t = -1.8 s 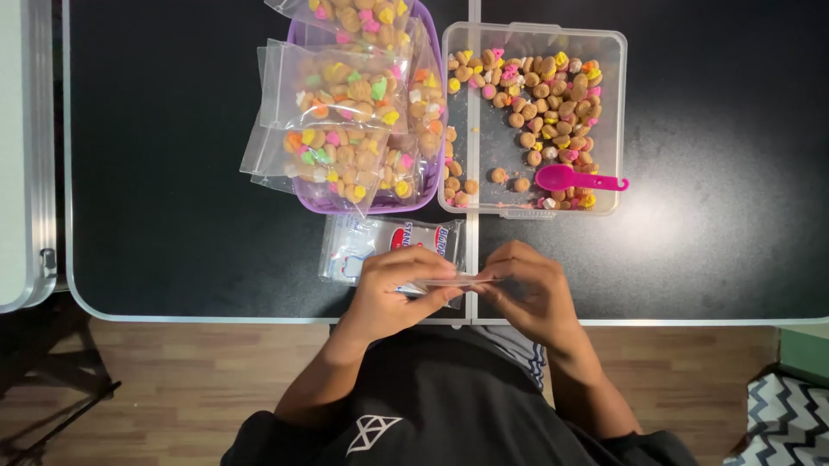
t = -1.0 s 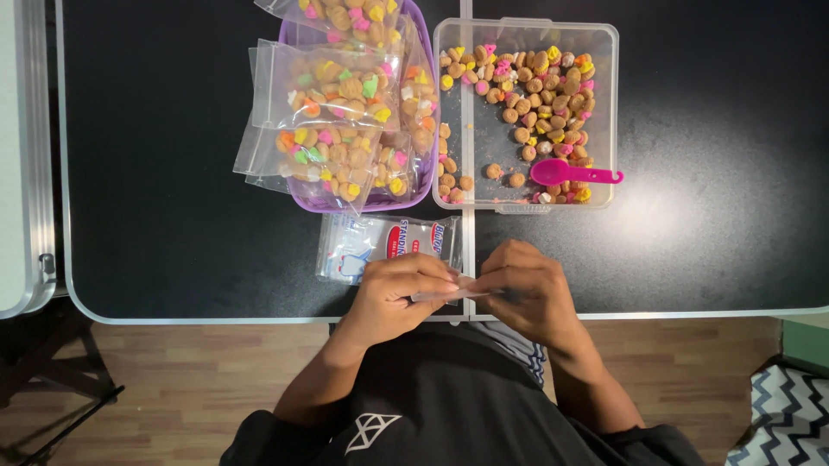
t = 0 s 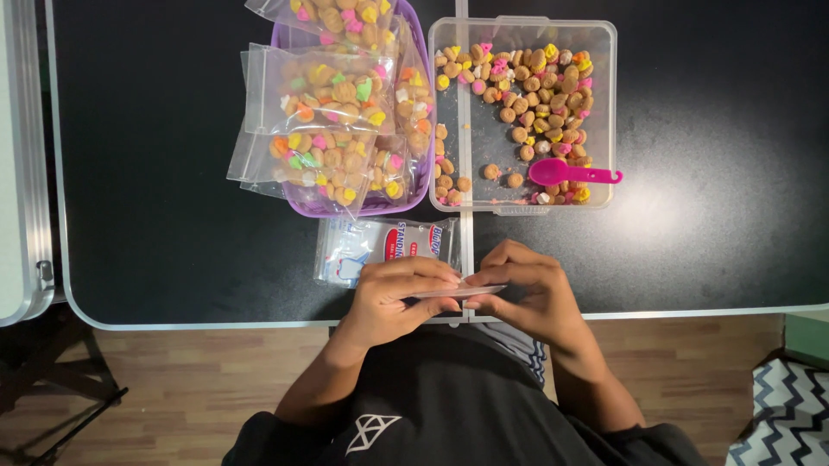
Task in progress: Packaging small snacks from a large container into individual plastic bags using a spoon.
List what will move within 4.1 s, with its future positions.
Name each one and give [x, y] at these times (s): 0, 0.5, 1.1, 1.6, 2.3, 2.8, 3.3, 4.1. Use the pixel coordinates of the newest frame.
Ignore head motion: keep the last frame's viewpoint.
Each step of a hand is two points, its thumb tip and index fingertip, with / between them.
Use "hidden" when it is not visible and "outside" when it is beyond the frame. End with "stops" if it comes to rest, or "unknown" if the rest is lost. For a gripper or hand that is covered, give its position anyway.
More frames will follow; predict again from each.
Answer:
right hand: [462, 301]/[467, 287] [475, 283]/[468, 284] [470, 289]/[469, 297] [474, 287]/[476, 288] [460, 299]/[464, 296] [457, 298]/[461, 291] [459, 303]/[465, 296] [470, 282]/[470, 291]

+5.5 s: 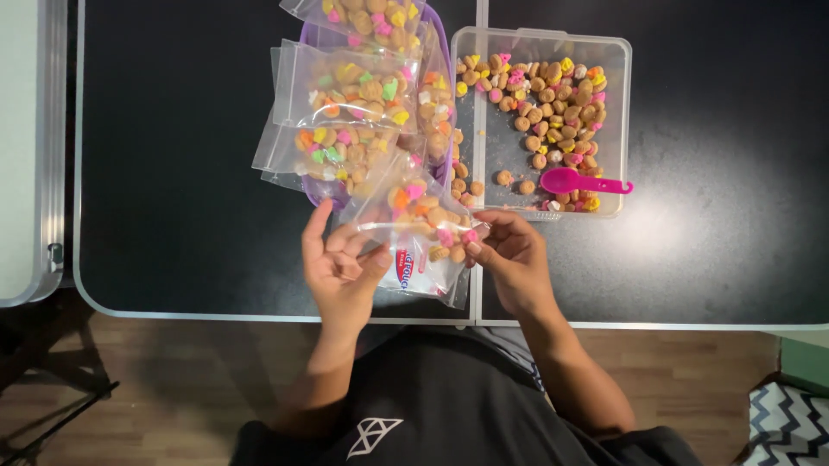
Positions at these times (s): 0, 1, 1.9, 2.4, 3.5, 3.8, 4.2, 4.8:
clear zip pouch filled with iced biscuits: [417, 217] [509, 238] [564, 269] [567, 267] [567, 267] [567, 267] [567, 267] [529, 264]
left hand: [386, 254]/[322, 205] [483, 290]/[468, 240] [464, 302]/[467, 243] [437, 310]/[459, 228] [456, 307]/[480, 247] [449, 302]/[471, 241] [442, 296]/[458, 237] [460, 295]/[456, 241]
right hand: [466, 245]/[478, 216] [520, 284]/[540, 235] [570, 300]/[590, 263] [505, 285]/[498, 266] [448, 272]/[465, 265] [463, 264]/[471, 267] [528, 269]/[569, 248] [521, 290]/[558, 245]

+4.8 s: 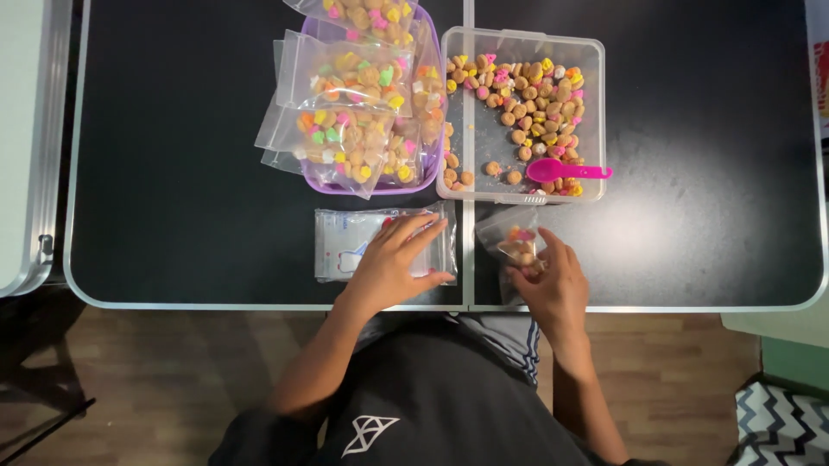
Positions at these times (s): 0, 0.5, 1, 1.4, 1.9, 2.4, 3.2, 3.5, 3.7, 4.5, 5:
clear zip pouch filled with iced biscuits: [516, 245] [460, 271] [360, 193] [326, 16] [338, 26] [351, 35] stops
printed pack of plastic pouches: [383, 245] [383, 245] [383, 245] [383, 245] [383, 245] [383, 245] [379, 243] [381, 248] [382, 247] [374, 247] [341, 239]
clear zip pouch: hidden hidden hidden hidden hidden hidden hidden hidden hidden [459, 241] [497, 233]
left hand: [450, 276]/[446, 222] [444, 274]/[430, 224] [315, 181]/[286, 148] [301, 3]/[257, 38] [310, 21]/[296, 6] [281, 72]/[237, 23] [435, 286]/[415, 240] [435, 290]/[418, 248] [435, 288]/[420, 248] [432, 276]/[411, 243] [377, 255]/[391, 241]
right hand: [509, 276]/[543, 231] [474, 303]/[483, 255] [414, 231]/[437, 154] [391, 21]/[420, 40] [381, 33]/[388, 16] [450, 89]/[456, 101] [449, 264]/[453, 252] [445, 269]/[450, 257] [439, 268]/[451, 256] [491, 241]/[489, 246] [543, 246]/[540, 246]

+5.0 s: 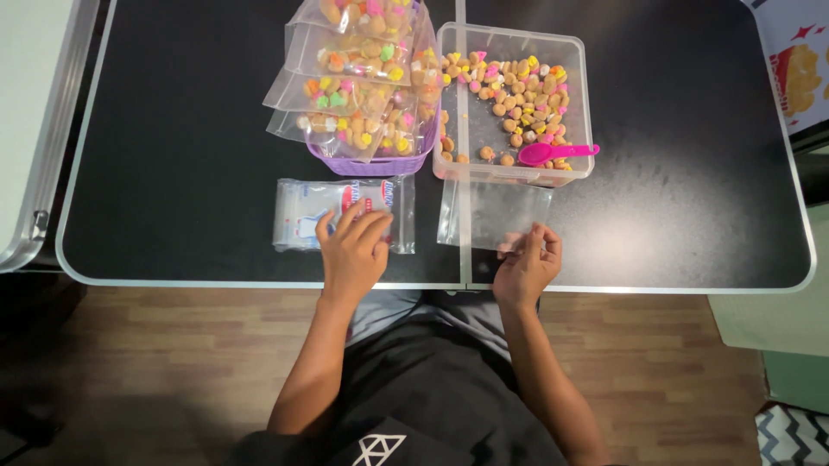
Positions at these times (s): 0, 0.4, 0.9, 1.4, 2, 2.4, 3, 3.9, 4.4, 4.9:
clear zip pouch: [495, 216] [477, 230] [476, 245] [478, 233] [475, 219] [455, 217] [435, 221] [418, 227] [433, 232] [437, 251]
left hand: [378, 234]/[391, 220] [431, 243]/[430, 224] [427, 243]/[430, 238] [439, 248]/[442, 242] [448, 252]/[452, 253] [452, 266]/[450, 265] [447, 264]/[439, 279] [460, 271]/[441, 283] [467, 268]/[499, 233] [461, 282]/[494, 230]
right hand: [541, 226]/[538, 228] [526, 224]/[523, 224] [518, 247]/[537, 226] [445, 271]/[470, 239] [449, 261]/[455, 242] [453, 260]/[453, 253] [452, 263]/[452, 260] [455, 264]/[448, 265] [485, 256]/[477, 253] [469, 268]/[477, 272]

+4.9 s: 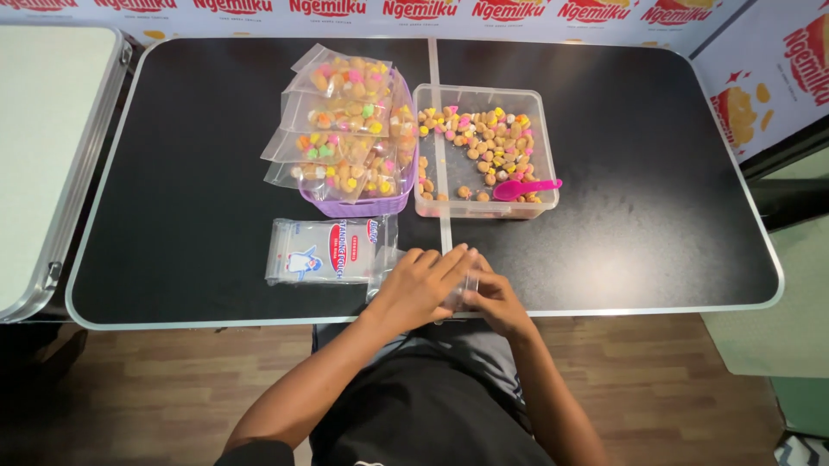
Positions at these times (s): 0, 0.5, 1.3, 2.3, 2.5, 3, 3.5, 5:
clear zip pouch: [421, 280] [418, 278] [443, 292] [424, 271] [430, 250] [442, 261] [455, 246] [440, 242]
pink plastic spoon: [522, 189] [522, 189] [522, 189] [522, 189] [522, 189] [522, 189] [526, 191] [446, 147]
left hand: [447, 310]/[472, 258] [457, 302]/[471, 270] [470, 334]/[465, 265] [411, 246]/[445, 236] [462, 282]/[434, 213] [469, 291]/[454, 232] [476, 280]/[464, 210] [460, 271]/[444, 209]
right hand: [450, 293]/[457, 297] [445, 305]/[442, 292] [452, 292]/[449, 288] [473, 275]/[466, 257] [474, 274]/[469, 258] [552, 198]/[561, 188] [550, 197]/[555, 186] [459, 143]/[458, 143]

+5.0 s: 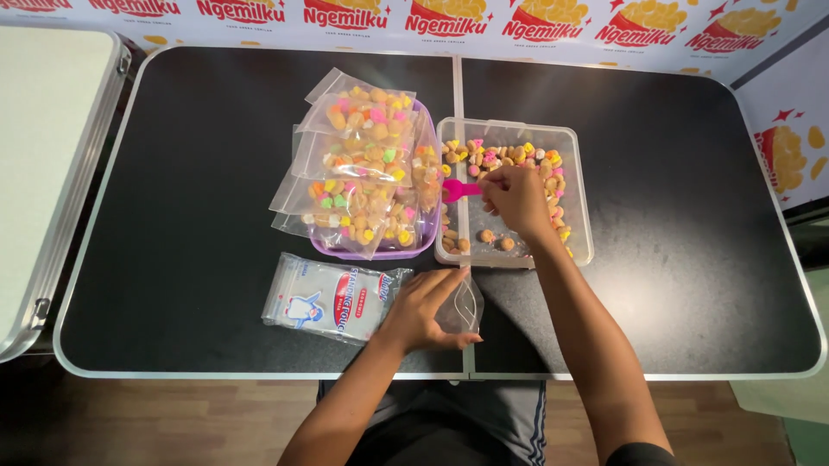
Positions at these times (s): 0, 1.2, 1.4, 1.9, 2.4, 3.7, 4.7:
clear zip pouch: [460, 306] [457, 315] [453, 311] [457, 308] [457, 310] [461, 320] [477, 346]
pink plastic spoon: [468, 189] [488, 310] [500, 304] [485, 233] [467, 224] [492, 319] [497, 336]
left hand: [481, 341]/[466, 268] [485, 342]/[461, 270] [483, 340]/[459, 269] [483, 343]/[459, 270] [482, 349]/[458, 268] [486, 354]/[465, 274] [507, 371]/[492, 310]
right hand: [482, 185]/[481, 184] [507, 312]/[499, 304] [518, 303]/[517, 299] [497, 229]/[496, 224] [485, 216]/[484, 213] [514, 320]/[507, 311] [503, 344]/[494, 349]

